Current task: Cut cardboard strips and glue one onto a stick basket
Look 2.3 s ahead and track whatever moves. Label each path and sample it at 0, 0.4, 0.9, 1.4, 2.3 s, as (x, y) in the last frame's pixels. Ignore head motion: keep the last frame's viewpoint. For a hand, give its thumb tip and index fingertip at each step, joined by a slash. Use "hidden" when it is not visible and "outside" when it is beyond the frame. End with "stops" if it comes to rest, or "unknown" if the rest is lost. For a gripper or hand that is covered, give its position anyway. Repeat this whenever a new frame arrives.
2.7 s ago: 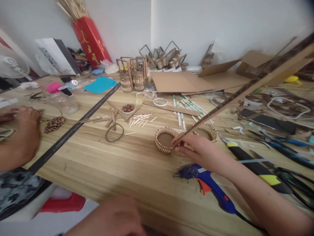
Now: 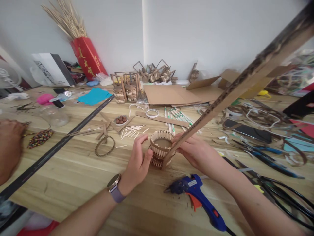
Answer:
left hand: (150, 149)/(148, 135) (153, 151)/(151, 136) (154, 152)/(154, 138) (151, 150)/(154, 141) (154, 154)/(159, 142)

